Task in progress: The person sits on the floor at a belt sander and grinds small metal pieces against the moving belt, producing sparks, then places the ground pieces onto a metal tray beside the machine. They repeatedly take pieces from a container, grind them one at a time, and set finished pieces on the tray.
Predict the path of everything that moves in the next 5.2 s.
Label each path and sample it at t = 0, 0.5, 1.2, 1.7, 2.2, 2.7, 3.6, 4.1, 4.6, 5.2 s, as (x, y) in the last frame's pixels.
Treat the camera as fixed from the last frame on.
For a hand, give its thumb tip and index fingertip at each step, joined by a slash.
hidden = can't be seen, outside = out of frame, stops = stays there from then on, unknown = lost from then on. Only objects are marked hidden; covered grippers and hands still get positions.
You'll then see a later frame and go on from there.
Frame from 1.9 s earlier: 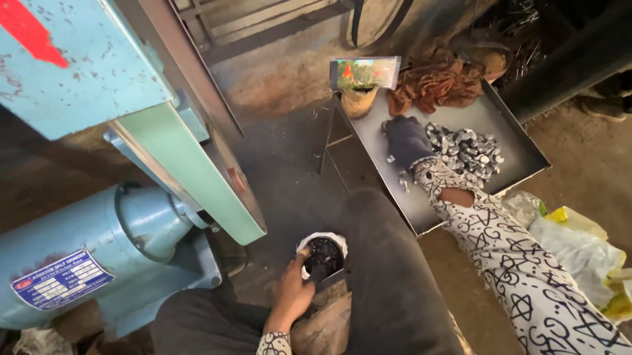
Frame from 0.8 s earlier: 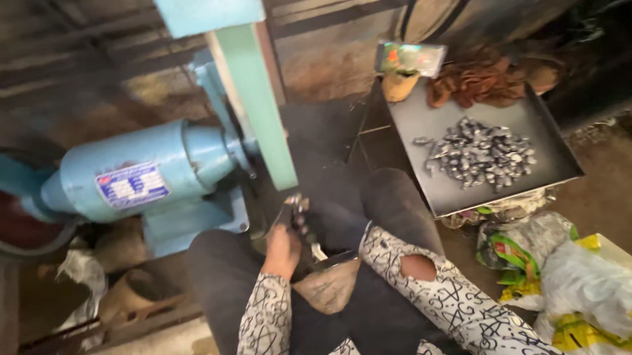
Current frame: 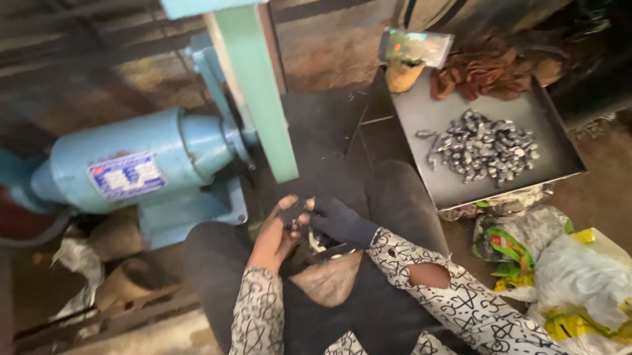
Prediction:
small metal piece: (301, 214) (315, 176) (302, 197) (313, 180) (296, 184) hidden hidden hidden hidden hidden
small metal piece: (425, 133) (425, 133) (425, 133) (425, 133) (425, 133) (382, 158) (303, 204) (302, 184) (306, 190) (316, 193)
left hand: (292, 206)/(294, 195) (309, 196)/(310, 179) (288, 201)/(290, 189) (302, 195)/(304, 178) (295, 190)/(299, 183) (330, 221)/(327, 202) (294, 198)/(298, 192) (296, 189)/(304, 181) (295, 199)/(297, 187) (309, 197)/(310, 187)
right hand: (302, 212)/(301, 212) (314, 177)/(314, 183) (304, 198)/(303, 195) (315, 180)/(313, 187) (303, 192)/(300, 199) (385, 144)/(388, 129) (308, 206)/(303, 213) (305, 186)/(304, 195) (311, 190)/(311, 196) (317, 186)/(315, 198)

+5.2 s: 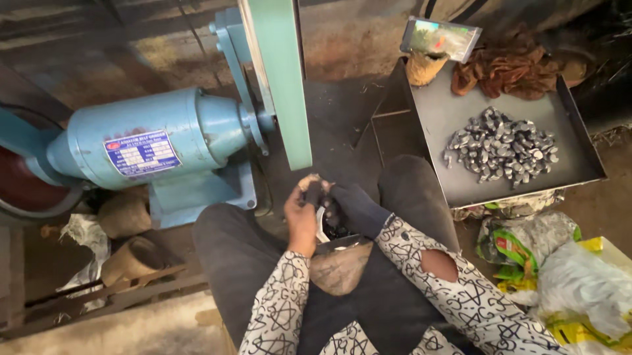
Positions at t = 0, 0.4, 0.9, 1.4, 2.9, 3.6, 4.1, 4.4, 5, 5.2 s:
small metal piece: (322, 187) (317, 170) (313, 181) (310, 179) hidden hidden hidden hidden hidden hidden
small metal piece: hidden hidden hidden hidden (309, 194) (309, 172) (309, 180) (311, 184) (317, 186) (313, 183)
left hand: (316, 190)/(318, 180) (305, 186)/(311, 173) (315, 189)/(314, 175) (308, 191)/(307, 176) (303, 196)/(302, 189) (303, 183)/(310, 176) (302, 188)/(306, 178) (303, 189)/(301, 174) (310, 189)/(310, 176) (302, 180)/(308, 174)
right hand: (325, 180)/(322, 191) (318, 169)/(318, 175) (324, 188)/(322, 189) (316, 190)/(319, 189) (315, 204)/(313, 198) (315, 174)/(311, 181) (317, 189)/(317, 183) (316, 182)/(312, 185) (321, 185)/(322, 188) (315, 187)/(319, 182)

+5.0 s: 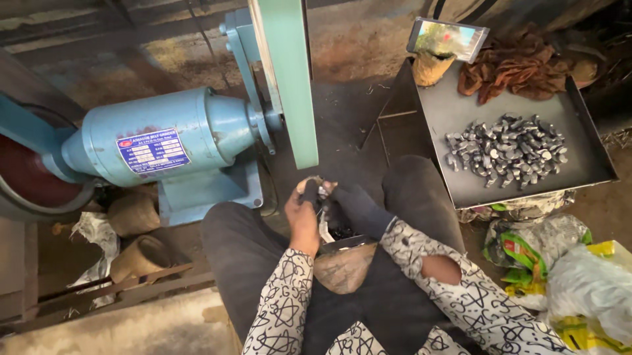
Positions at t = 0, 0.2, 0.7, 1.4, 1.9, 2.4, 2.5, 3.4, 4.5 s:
small metal piece: (322, 189) (318, 186) (329, 174) (315, 176) hidden hidden hidden hidden hidden
small metal piece: hidden hidden hidden hidden hidden (322, 191) (318, 196) (321, 182) (323, 174)
left hand: (315, 192)/(315, 179) (307, 183)/(313, 177) (319, 184)/(325, 170) (317, 195)/(316, 180) (376, 238)/(379, 218) (313, 198)/(311, 181) (309, 194)/(308, 183) (312, 192)/(316, 185) (310, 186)/(315, 172)
right hand: (326, 188)/(327, 191) (320, 190)/(324, 185) (333, 175)/(330, 178) (330, 193)/(329, 187) (451, 142)/(448, 140) (331, 192)/(327, 189) (326, 202)/(321, 201) (321, 196)/(321, 192) (324, 173)/(323, 174)

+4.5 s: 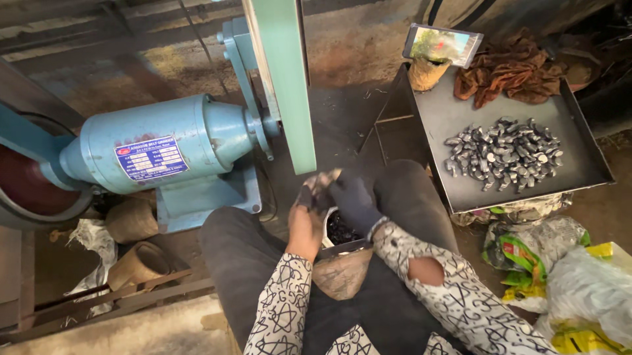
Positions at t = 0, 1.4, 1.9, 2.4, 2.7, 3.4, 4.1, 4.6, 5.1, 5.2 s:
small metal piece: hidden hidden hidden (313, 208) (313, 180) (315, 194) (317, 197) (328, 169) (315, 179) (314, 179)
left hand: (308, 193)/(313, 178) (345, 241)/(348, 216) (326, 207)/(333, 192) (303, 194)/(311, 190) (305, 189)/(313, 182) (304, 198)/(306, 183) (308, 189)/(313, 181) (316, 186)/(324, 173) (313, 186)/(317, 179) (314, 186)/(317, 180)
right hand: (321, 179)/(321, 180) (415, 167)/(417, 156) (361, 171)/(356, 169) (316, 207)/(315, 216) (320, 181)/(320, 190) (319, 192)/(318, 198) (318, 201)/(323, 193) (333, 167)/(329, 174) (321, 190)/(320, 195) (321, 190)/(320, 193)

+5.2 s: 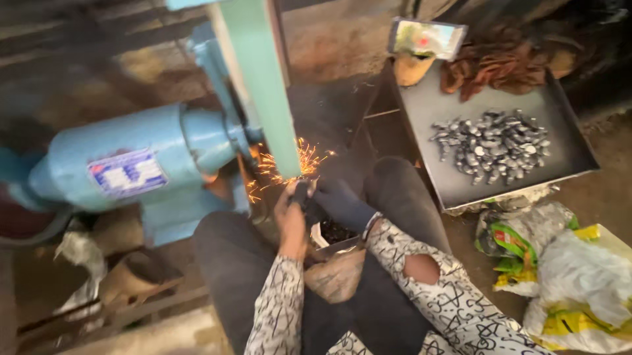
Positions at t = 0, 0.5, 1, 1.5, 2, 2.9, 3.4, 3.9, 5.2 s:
small metal piece: hidden hidden (352, 165) (303, 212) (299, 180) (316, 182) (308, 172) (303, 188) hidden
left hand: (303, 190)/(306, 183) (350, 256)/(357, 225) (322, 202)/(329, 193) (291, 201)/(299, 197) (297, 187)/(307, 183) (310, 190)/(311, 178) (297, 193)/(302, 180) (307, 202)/(305, 184) (317, 218)/(317, 189)
right hand: (310, 193)/(309, 196) (422, 129)/(425, 118) (357, 162)/(356, 158) (308, 207)/(304, 215) (308, 182)/(307, 191) (320, 182)/(320, 193) (312, 175)/(312, 180) (314, 198)/(313, 202) (336, 177)/(338, 174)

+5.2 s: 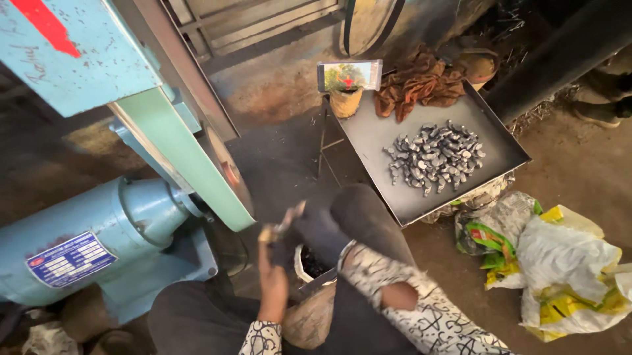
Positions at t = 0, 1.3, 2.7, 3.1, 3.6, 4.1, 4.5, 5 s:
small metal piece: (280, 228) (265, 226) (260, 239) (263, 232) (263, 229) hidden hidden hidden
left hand: (283, 260)/(277, 231) (264, 246)/(260, 228) (266, 250)/(257, 231) (267, 251)/(267, 232) (264, 241)/(265, 230) (309, 266)/(305, 236) (348, 305)/(348, 254) (354, 307)/(349, 263)
right hand: (291, 216)/(293, 213) (265, 229)/(267, 235) (273, 243)/(275, 243) (271, 247)/(272, 248) (272, 238)/(276, 239) (288, 219)/(291, 209) (384, 178)/(383, 155) (476, 126)/(486, 129)

